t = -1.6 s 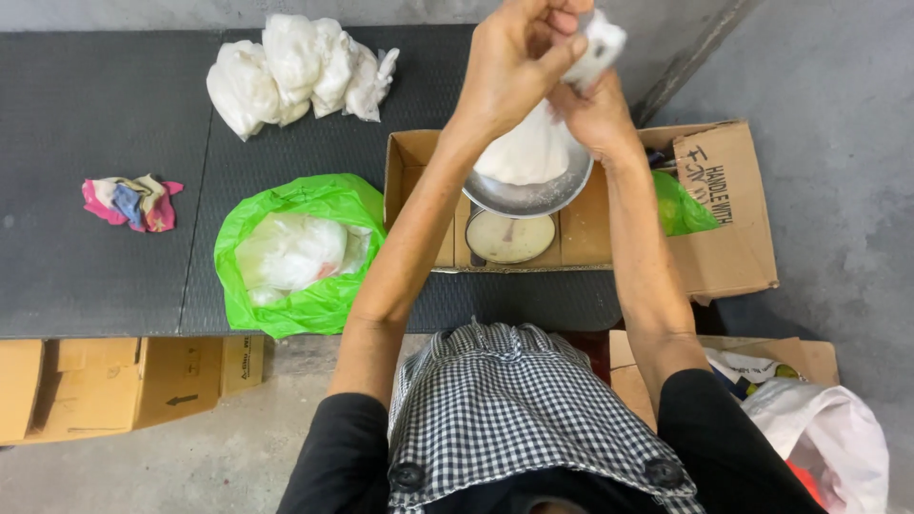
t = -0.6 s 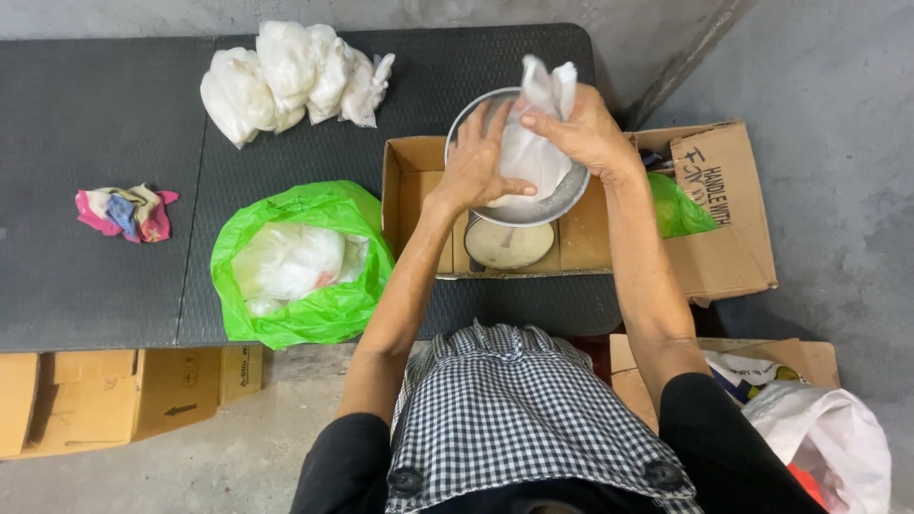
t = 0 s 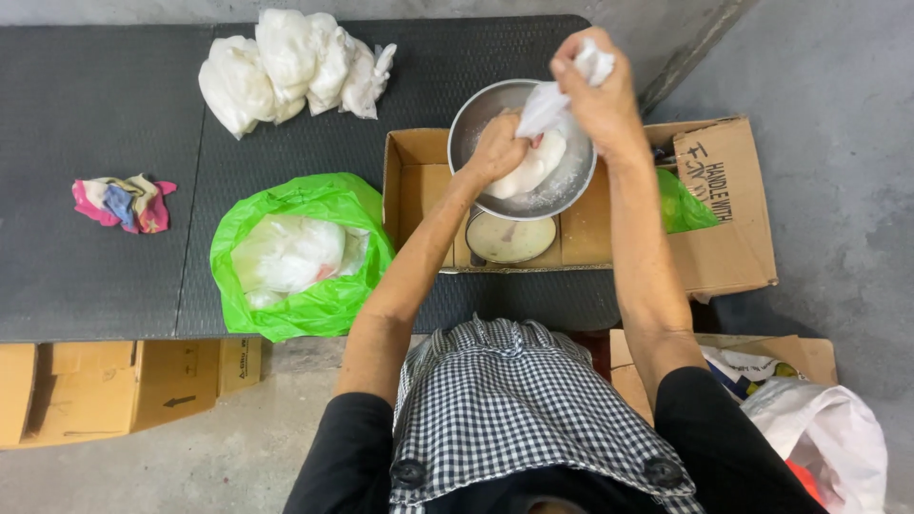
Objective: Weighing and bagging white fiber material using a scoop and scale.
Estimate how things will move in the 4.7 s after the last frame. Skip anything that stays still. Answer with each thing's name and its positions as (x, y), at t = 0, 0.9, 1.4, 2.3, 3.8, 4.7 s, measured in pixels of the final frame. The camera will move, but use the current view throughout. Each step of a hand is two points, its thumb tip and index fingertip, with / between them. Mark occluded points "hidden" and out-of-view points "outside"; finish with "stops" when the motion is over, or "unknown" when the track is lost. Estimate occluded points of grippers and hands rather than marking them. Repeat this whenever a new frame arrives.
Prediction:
small filled white plastic bag: (531, 151) (530, 159) (515, 142) (531, 161) (520, 168) (525, 156)
left hand: (533, 138)/(539, 132) (533, 156)/(531, 131) (516, 116)/(514, 102) (525, 139)/(523, 135) (510, 153)/(515, 152) (526, 159)/(515, 146)
right hand: (553, 70)/(558, 63) (596, 119)/(581, 116) (608, 158)/(598, 145) (567, 122)/(559, 116) (525, 146)/(527, 139) (533, 133)/(536, 129)

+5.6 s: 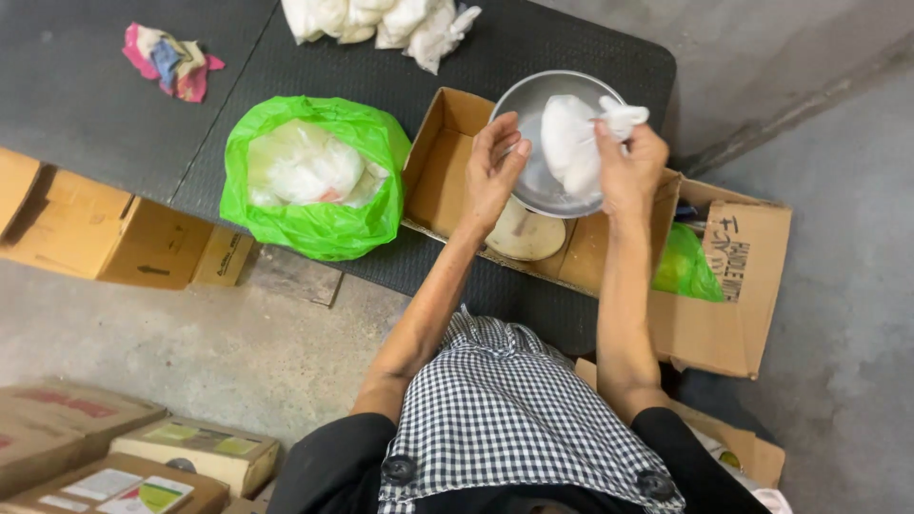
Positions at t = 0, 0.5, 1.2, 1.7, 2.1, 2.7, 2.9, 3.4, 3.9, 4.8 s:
small filled white plastic bag: (577, 140) (428, 137) (351, 59) outside outside hidden hidden hidden hidden hidden
thin translucent empty plastic bag: hidden hidden hidden hidden hidden hidden hidden (364, 200) (342, 192) (305, 160)
left hand: (527, 151)/(515, 122) (413, 115)/(412, 100) (335, 35)/(329, 31) (348, 7)/outside (318, 21)/(322, 12) (311, 184)/(321, 170) (337, 207)/(340, 181) (332, 216)/(331, 172) (337, 204)/(334, 178) (259, 146)/(272, 120)
right hand: (597, 125)/(601, 116) (444, 120)/(445, 105) (354, 69)/(363, 60) (384, 42)/(384, 48) (371, 43)/(368, 36) (345, 188)/(336, 179) (353, 230)/(359, 222) (376, 224)/(386, 213) (351, 167)/(360, 164) (320, 183)/(327, 159)

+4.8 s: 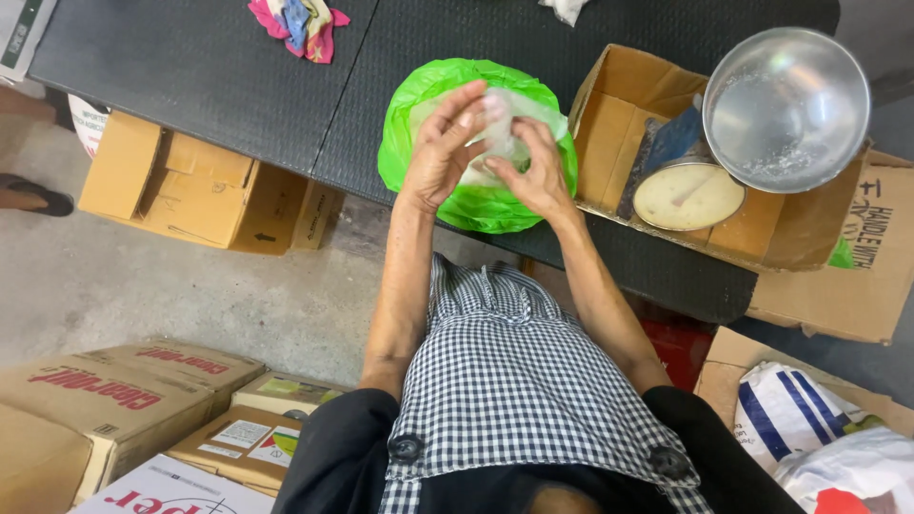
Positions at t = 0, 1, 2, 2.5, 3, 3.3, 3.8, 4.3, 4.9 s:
thin translucent empty plastic bag: (500, 128) (476, 131) (488, 161) (492, 153) (492, 143) (497, 157) (495, 155) (516, 130) (479, 143)
left hand: (467, 115)/(473, 87) (428, 126)/(428, 124) (465, 154)/(448, 131) (469, 161)/(452, 133) (474, 139)/(465, 136) (472, 174)/(469, 148) (490, 177)/(473, 144) (467, 131)/(484, 145) (443, 142)/(444, 121)
right hand: (504, 152)/(517, 127) (522, 144)/(524, 137) (507, 189)/(513, 183) (523, 150)/(533, 122) (508, 173)/(507, 161) (504, 206)/(497, 195) (504, 195)/(505, 174) (573, 160)/(553, 132) (513, 175)/(520, 150)

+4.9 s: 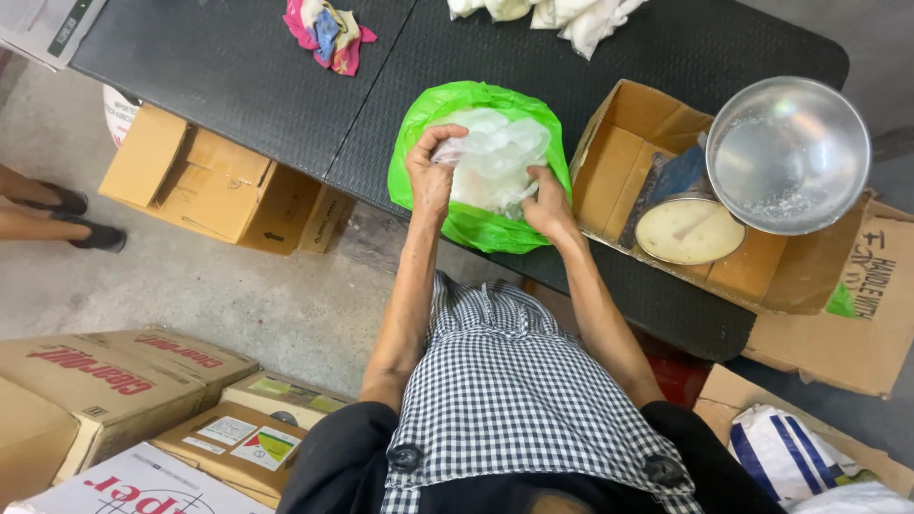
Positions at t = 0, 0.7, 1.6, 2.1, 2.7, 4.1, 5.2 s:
thin translucent empty plastic bag: (494, 157) (499, 149) (493, 142) (481, 169) (426, 194) (425, 225) (510, 205)
left hand: (460, 154)/(462, 134) (436, 144)/(434, 124) (426, 119)/(434, 128) (418, 145)/(424, 154) (360, 170)/(373, 166) (368, 199)/(375, 198) (458, 213)/(471, 177)
right hand: (525, 191)/(534, 167) (578, 118)/(570, 129) (573, 98)/(567, 109) (547, 134)/(530, 132) (473, 188)/(476, 193) (470, 216)/(466, 206) (545, 227)/(557, 178)

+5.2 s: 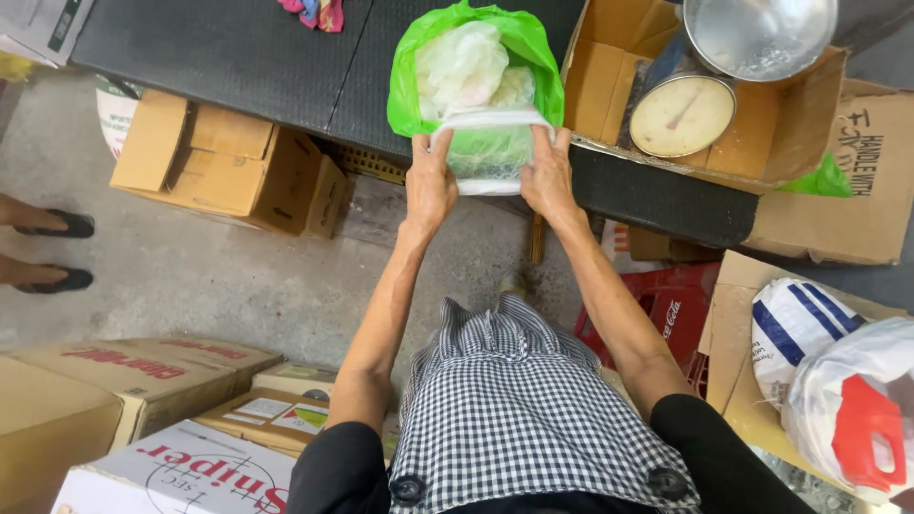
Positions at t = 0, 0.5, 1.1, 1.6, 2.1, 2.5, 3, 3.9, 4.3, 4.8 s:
thin translucent empty plastic bag: (490, 151) (517, 179) (626, 156) (739, 120) (814, 64) (784, 65) (779, 69) (791, 80) (779, 69) (779, 69)
left hand: (439, 169)/(445, 129) (461, 170)/(464, 143) (564, 149)/(576, 125) (657, 112)/(721, 42) (721, 68)/outside (713, 80)/(754, 22) (719, 67)/(750, 40) (759, 72)/(779, 68) (776, 137)/(820, 109) (802, 326)/(852, 305)
right hand: (529, 168)/(531, 113) (572, 179)/(569, 156) (707, 163)/(716, 148) (772, 171)/(834, 112) (835, 123)/outside (808, 116)/(871, 42) (815, 98)/(838, 58) (761, 142)/(769, 120) (785, 182)/(811, 164) (788, 376)/(804, 371)

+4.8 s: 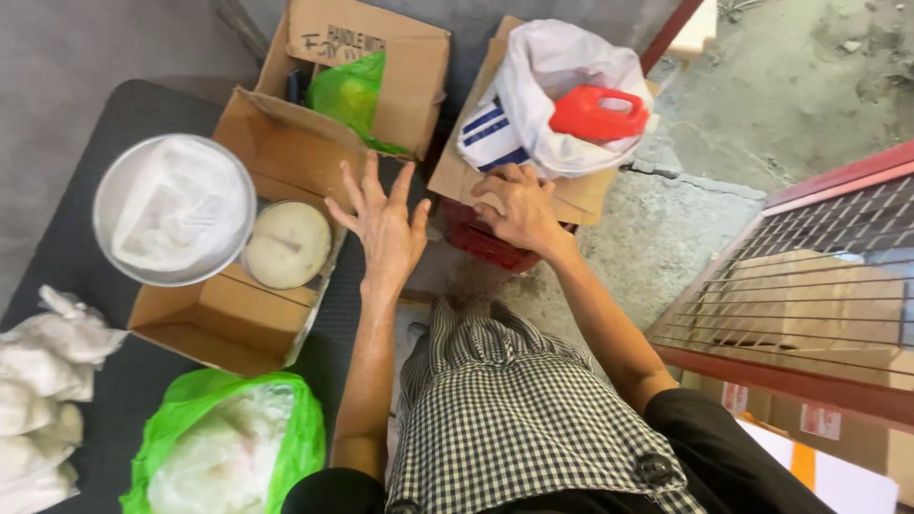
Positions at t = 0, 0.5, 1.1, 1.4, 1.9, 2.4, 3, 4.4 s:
red plastic jug scoop: (600, 114) (600, 114) (600, 89) (582, 112) (606, 131) (580, 118) (584, 120) (604, 84)
white sack with blue stripes: (563, 103) (563, 103) (582, 77) (578, 94) (576, 91) (577, 93) (583, 107) (611, 81)
left hand: (425, 205)/(407, 166) (501, 219)/(483, 189) (534, 96)/(516, 60) (546, 96)/(496, 67) (526, 92)/(502, 55) (526, 98)/(510, 59) (515, 135)/(495, 98) (542, 101)/(531, 60)
right hand: (481, 211)/(478, 196) (606, 192)/(608, 174) (616, 108)/(626, 77) (588, 128)/(591, 99) (614, 138)/(617, 141) (587, 132)/(597, 120) (588, 106)/(582, 104) (622, 102)/(614, 97)

